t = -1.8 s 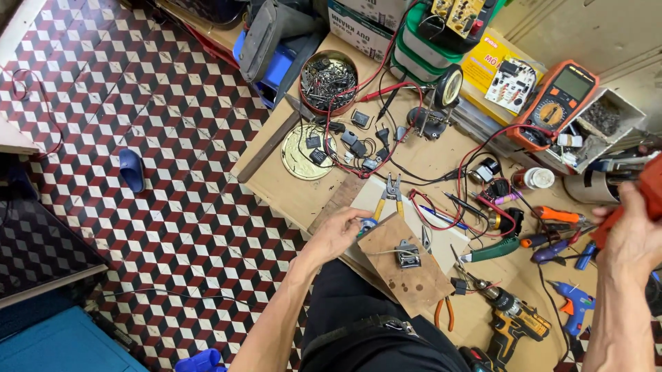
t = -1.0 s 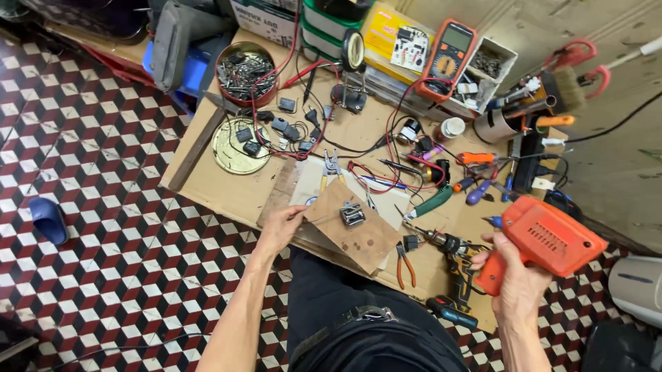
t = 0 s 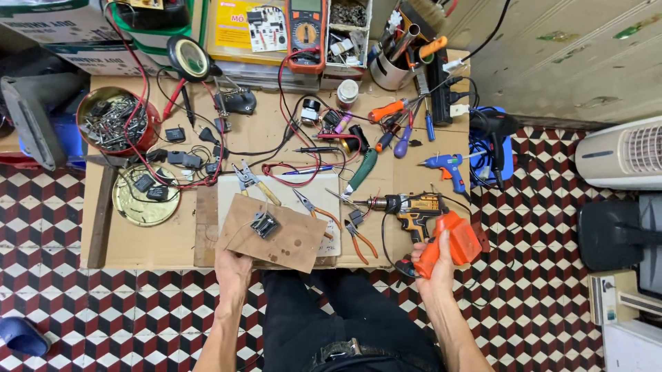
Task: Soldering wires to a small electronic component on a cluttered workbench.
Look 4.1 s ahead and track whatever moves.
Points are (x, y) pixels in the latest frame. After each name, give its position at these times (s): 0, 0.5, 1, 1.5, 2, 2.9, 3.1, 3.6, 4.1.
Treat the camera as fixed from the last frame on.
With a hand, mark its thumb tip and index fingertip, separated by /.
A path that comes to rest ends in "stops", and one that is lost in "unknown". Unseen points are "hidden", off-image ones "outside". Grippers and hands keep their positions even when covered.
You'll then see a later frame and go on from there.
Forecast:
orange soldering gun: (455, 241) (428, 225) (414, 219) (366, 245) stops
blue solder spool with green label: hidden hidden (202, 243) (181, 269) (119, 292) (120, 282) (120, 277) (121, 270) (106, 273)
left hand: (248, 243)/(241, 235) (248, 252)/(244, 244) (205, 257)/(198, 251) (186, 282)/(184, 262) (140, 289)/(134, 277) (101, 292)/(121, 272) (86, 279)/(121, 265) (122, 281)/(124, 262) (124, 286)/(107, 267)
right hand: (445, 235)/(430, 234) (416, 225)/(402, 232) (420, 236)/(416, 247) (197, 277)/(184, 259) (134, 293)/(119, 282) (143, 275)/(155, 268) (166, 270)/(172, 270) (144, 269)/(152, 259) (142, 274)/(133, 262)

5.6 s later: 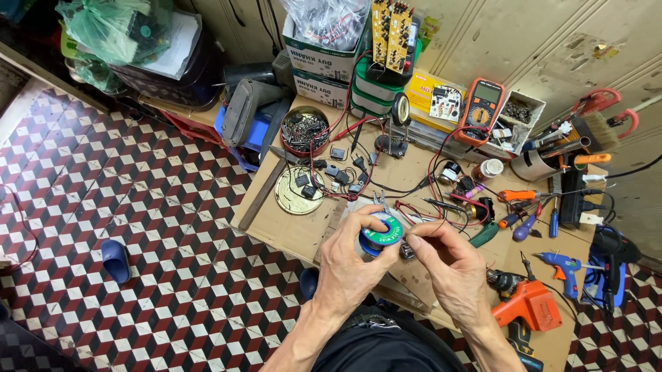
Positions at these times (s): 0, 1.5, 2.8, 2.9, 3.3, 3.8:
blue solder spool with green label: (380, 234) (375, 238) (385, 225) (385, 224) (351, 205) (350, 204)
left hand: (397, 245)/(378, 226) (384, 238)/(378, 229) (385, 228)/(387, 214) (383, 227)/(386, 213) (346, 206)/(354, 198) (338, 203)/(347, 192)
right hand: (413, 244)/(411, 236) (392, 253)/(397, 241) (398, 244)/(410, 237) (398, 245)/(408, 232) (410, 242)/(409, 240) (483, 243)/(467, 243)

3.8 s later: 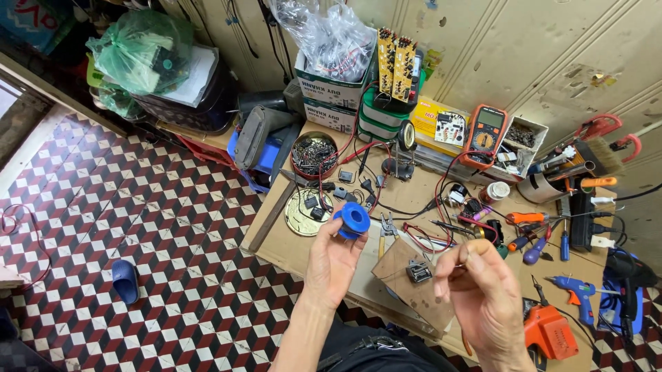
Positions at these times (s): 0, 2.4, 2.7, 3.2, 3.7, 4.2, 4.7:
blue solder spool with green label: (352, 221) (309, 228) (319, 258) (327, 257) (325, 252) (324, 247) (325, 246)
left hand: (340, 220)/(348, 209) (301, 220)/(312, 214) (315, 241)/(331, 252) (322, 242)/(337, 251) (320, 236)/(335, 249) (313, 232)/(330, 239) (318, 234)/(336, 235)
right hand: (478, 256)/(464, 257) (571, 354)/(571, 344) (361, 279)/(363, 267) (339, 274)/(344, 266) (345, 269)/(348, 264) (354, 267)/(354, 264) (371, 274)/(368, 270)

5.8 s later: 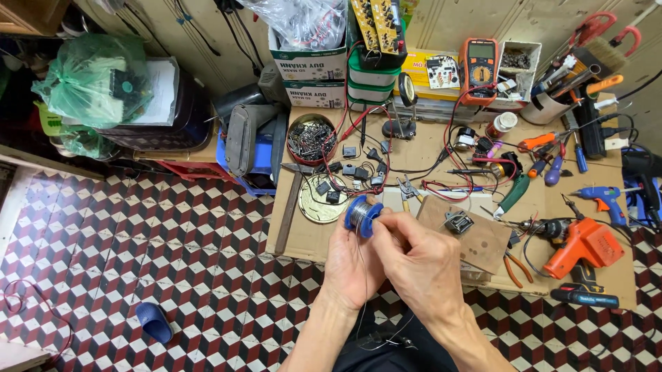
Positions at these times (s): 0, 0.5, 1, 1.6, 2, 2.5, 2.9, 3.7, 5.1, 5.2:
left hand: (353, 207)/(381, 210) (352, 209)/(376, 211) (351, 211)/(372, 214) (343, 202)/(363, 204) (356, 207)/(371, 200) (360, 209)/(374, 205) (359, 202)/(377, 199) (357, 220)/(364, 221) (351, 214)/(360, 207) (352, 215)/(361, 209)
right hand: (378, 227)/(382, 221) (371, 222)/(380, 224) (371, 223)/(379, 224) (382, 221)/(378, 225) (387, 220)/(386, 218) (380, 224)/(378, 209) (360, 182)/(365, 175) outside/(582, 19) (379, 225)/(383, 222) (380, 229)/(383, 224)

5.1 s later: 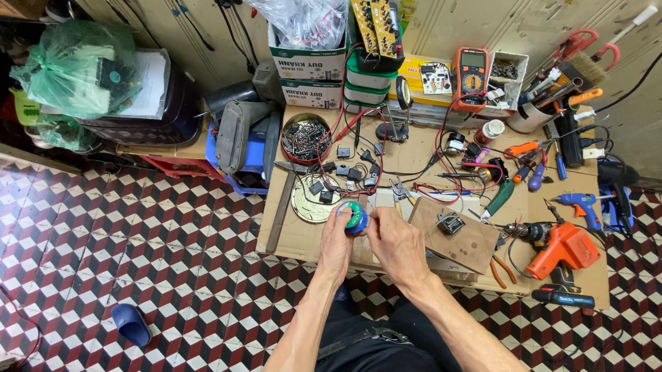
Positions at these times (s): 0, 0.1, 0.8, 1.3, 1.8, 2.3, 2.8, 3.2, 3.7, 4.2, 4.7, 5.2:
orange soldering gun: (567, 248) (567, 248) (567, 248) (567, 248) (567, 248) (567, 248) (567, 248) (567, 248) (567, 248) (567, 248) (561, 270) outside
blue solder spool with green label: (353, 218) (354, 219) (360, 227) (379, 242) (375, 260) (332, 239) (333, 249) (344, 252) stops
length of solder wire: hidden hidden hidden hidden hidden (397, 210) (498, 239) (465, 257) (465, 305) (487, 309) (437, 283) (426, 272)
left hand: (346, 209)/(354, 203) (347, 210)/(355, 205) (359, 215)/(367, 220) (380, 229)/(381, 245) (378, 254)/(377, 258) (333, 234)/(332, 231) (333, 243)/(326, 231) (469, 276)/(465, 246) (486, 317)/(477, 297) (481, 322)/(479, 322) (447, 287)/(447, 283) (447, 273)/(445, 272)
right hand: (374, 220)/(377, 217) (374, 224)/(378, 219) (370, 220)/(374, 215) (372, 212)/(372, 217) (375, 220)/(374, 226) (458, 173)/(453, 171) (533, 235)/(524, 230) (477, 260)/(471, 253) (473, 298)/(463, 298) (508, 284)/(498, 287) (546, 285)/(540, 292) (619, 290)/(620, 292)

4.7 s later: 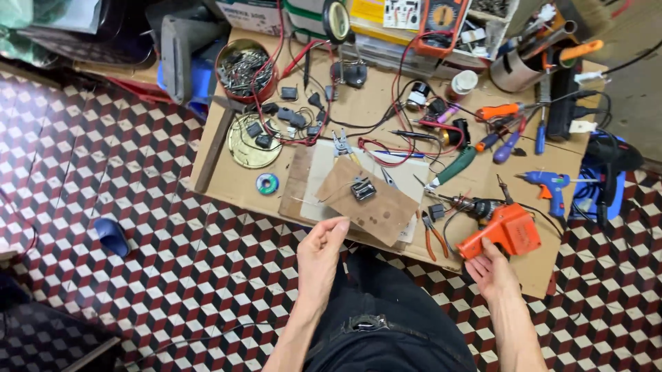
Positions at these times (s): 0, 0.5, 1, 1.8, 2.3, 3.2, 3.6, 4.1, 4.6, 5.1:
orange soldering gun: (509, 230) (589, 254) (480, 244) (459, 230) stops
length of solder wire: (336, 221) (334, 210) (337, 205) (338, 202) stops
left hand: (343, 226)/(348, 223) (352, 213)/(355, 212) (358, 205)/(359, 205) (359, 199)/(359, 202) stops
right hand: (486, 242)/(482, 248) (535, 256)/(539, 258) (435, 254)/(439, 248) (418, 243)/(421, 247) (418, 243)/(421, 241) stops

